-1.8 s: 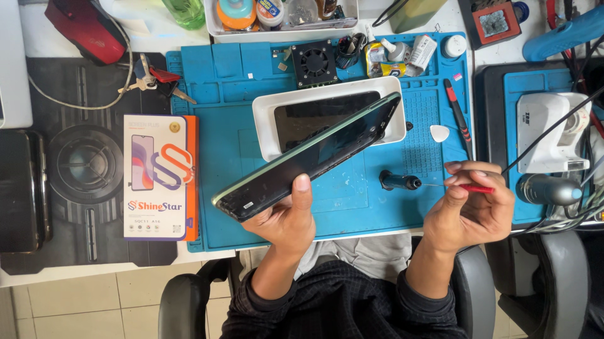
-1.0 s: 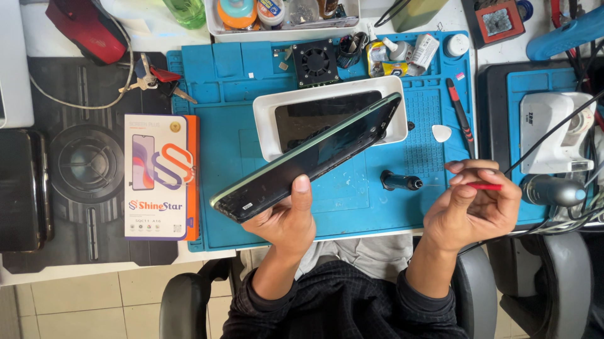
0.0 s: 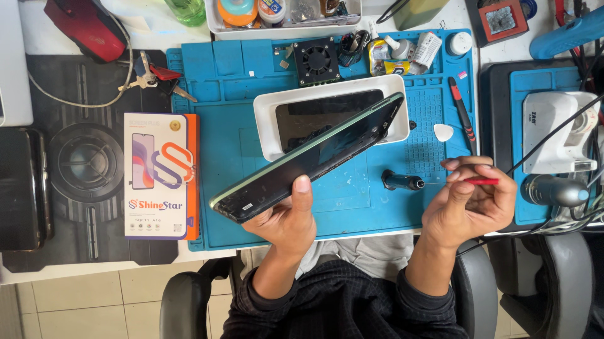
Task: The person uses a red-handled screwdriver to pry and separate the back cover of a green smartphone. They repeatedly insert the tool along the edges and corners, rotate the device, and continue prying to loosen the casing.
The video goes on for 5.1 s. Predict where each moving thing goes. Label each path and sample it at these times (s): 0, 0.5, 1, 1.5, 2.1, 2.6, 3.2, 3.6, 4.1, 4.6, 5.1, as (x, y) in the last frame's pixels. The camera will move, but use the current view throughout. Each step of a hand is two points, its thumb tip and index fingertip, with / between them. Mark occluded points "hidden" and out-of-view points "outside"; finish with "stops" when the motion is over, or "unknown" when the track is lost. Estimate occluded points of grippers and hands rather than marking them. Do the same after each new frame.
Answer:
green smartphone: (308, 156) (310, 157) (321, 178) (322, 179) (330, 196) (337, 202) stops
thin red-handled screwdriver: (473, 181) (483, 188) (401, 224) (491, 211) (395, 215) (388, 214) stops
left hand: (301, 180)/(288, 174) (303, 181)/(290, 173) (310, 194)/(304, 180) (309, 194)/(307, 175) (313, 197)/(314, 187) (325, 200)/(317, 190) stops
right hand: (462, 187)/(476, 171) (479, 189)/(485, 180) (385, 226)/(410, 213) (475, 208)/(493, 202) (374, 214)/(398, 208) (366, 211)/(391, 208) stops

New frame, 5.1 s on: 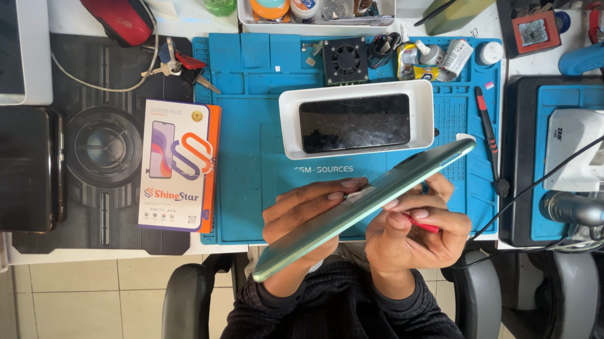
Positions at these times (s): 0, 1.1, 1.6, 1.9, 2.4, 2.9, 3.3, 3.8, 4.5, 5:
green smartphone: (364, 208) (364, 209) (358, 199) (346, 183) (346, 186) (363, 210) (363, 209) (361, 200) (355, 203) (354, 190)
thin red-handled screwdriver: (416, 222) (415, 222) (419, 222) (440, 237) (425, 238) (418, 230) (416, 229) (428, 232) (560, 298) (469, 204)
left hand: (350, 200)/(344, 192) (351, 201)/(343, 192) (341, 197)/(340, 187) (329, 199)/(322, 186) (331, 199)/(327, 184) (349, 198)/(340, 194) (348, 199)/(341, 193) (342, 206)/(341, 190) (341, 200)/(334, 188) (335, 197)/(335, 185)
right hand: (394, 216)/(417, 217) (392, 211)/(415, 216) (399, 214)/(422, 213) (425, 235)/(442, 227) (406, 228)/(429, 228) (396, 219)/(417, 222) (393, 218)/(415, 221) (411, 218)/(430, 220) (545, 288)/(543, 276) (459, 187)/(468, 194)

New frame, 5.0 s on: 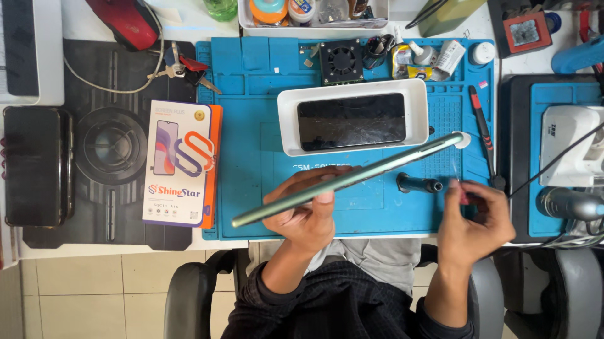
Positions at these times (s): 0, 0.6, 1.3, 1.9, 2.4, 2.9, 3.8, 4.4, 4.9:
green smartphone: (348, 180) (482, 191) (516, 209) (538, 238) (550, 248) (569, 281) (579, 303) (574, 303) (569, 299)
silver UV lamp: (569, 203) (569, 203) outside (590, 302) (596, 279) (599, 289) (602, 307) (593, 308) (601, 316)
left hand: (329, 186)/(331, 176) (444, 213)/(435, 206) (476, 230)/(466, 221) (491, 246)/(478, 231) (508, 248)/(510, 232) (524, 275)/(526, 242) (522, 297)/(530, 251) (515, 294)/(522, 250) (512, 293)/(523, 249)
right hand: (455, 182)/(464, 188) (574, 217)/outside outside (575, 337)/outside outside outside (560, 296)/outside (553, 293)/(597, 272) (585, 331)/outside

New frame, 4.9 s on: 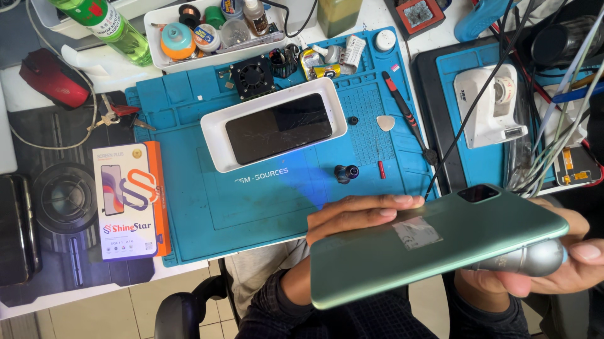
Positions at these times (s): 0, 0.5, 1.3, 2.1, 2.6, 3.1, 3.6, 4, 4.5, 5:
green smartphone: (435, 243) (348, 197) (265, 168) (258, 170) (257, 170) (259, 168) (259, 168) (260, 168) (260, 168) (262, 173)
thin red-handled screwdriver: (381, 167) (381, 167) (381, 167) (377, 163) (406, 181) (394, 188) (393, 187) (394, 188) (396, 187) (361, 201)
silver UV lamp: (521, 257) (526, 224) (493, 163) stops
left hand: (392, 250)/(392, 208) (331, 199)/(331, 179) (259, 179)/(261, 166) (251, 184)/(255, 172) (252, 184)/(256, 172) (255, 183)/(260, 170) (255, 183)/(261, 172) (256, 183)/(260, 171) (255, 182)/(261, 172) (255, 190)/(254, 180)
right hand: (506, 276)/(518, 211) (512, 260)/(565, 230) (473, 160)/(506, 151) (382, 171)/(390, 164) (408, 181)/(412, 179) (401, 181)/(406, 179) (398, 179)/(404, 177) (402, 181)/(407, 179) (404, 182)/(408, 178) (376, 205)/(378, 195)

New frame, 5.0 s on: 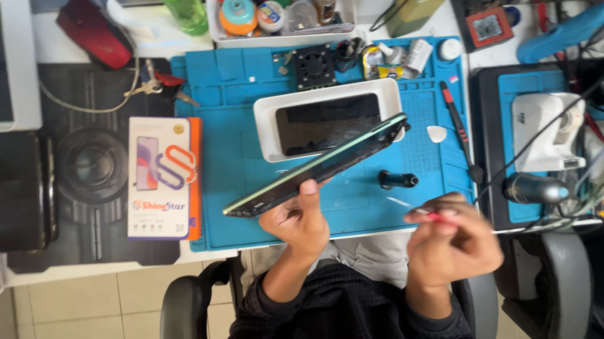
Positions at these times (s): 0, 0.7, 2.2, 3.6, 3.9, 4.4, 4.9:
green smartphone: (316, 166) (328, 191) stops
thin red-handled screwdriver: (427, 215) (351, 208) stops
right hand: (443, 221)/(443, 210) (364, 206)/(369, 204) stops

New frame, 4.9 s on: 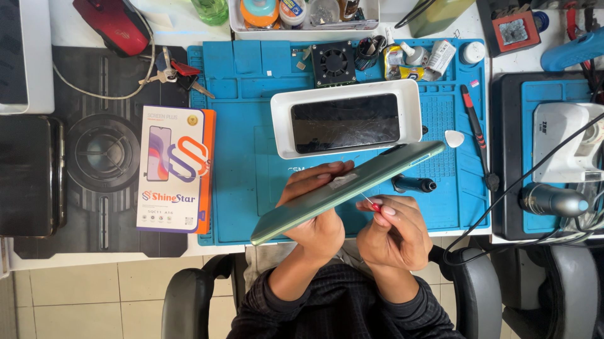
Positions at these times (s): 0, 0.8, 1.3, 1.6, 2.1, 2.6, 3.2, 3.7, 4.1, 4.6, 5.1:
green smartphone: (347, 191) (337, 162) (337, 163) (356, 175) (359, 184) stops
thin red-handled screwdriver: (375, 207) (388, 214) (403, 230) (396, 219) (380, 214) (379, 215) (378, 216) (380, 216) (380, 215) (380, 214) (385, 216)
left hand: (331, 179)/(325, 173) (330, 184)/(321, 175) (331, 184)/(321, 176) (340, 185)/(338, 176) stops
right hand: (379, 209)/(387, 204) (396, 226)/(402, 212) (415, 243)/(426, 233) (406, 236)/(420, 221) (380, 226)/(392, 211) (379, 226)/(393, 214) (377, 228)/(393, 213) (381, 227)/(392, 211) (381, 228)/(395, 213) (380, 226)/(391, 210) (388, 230)/(404, 215)

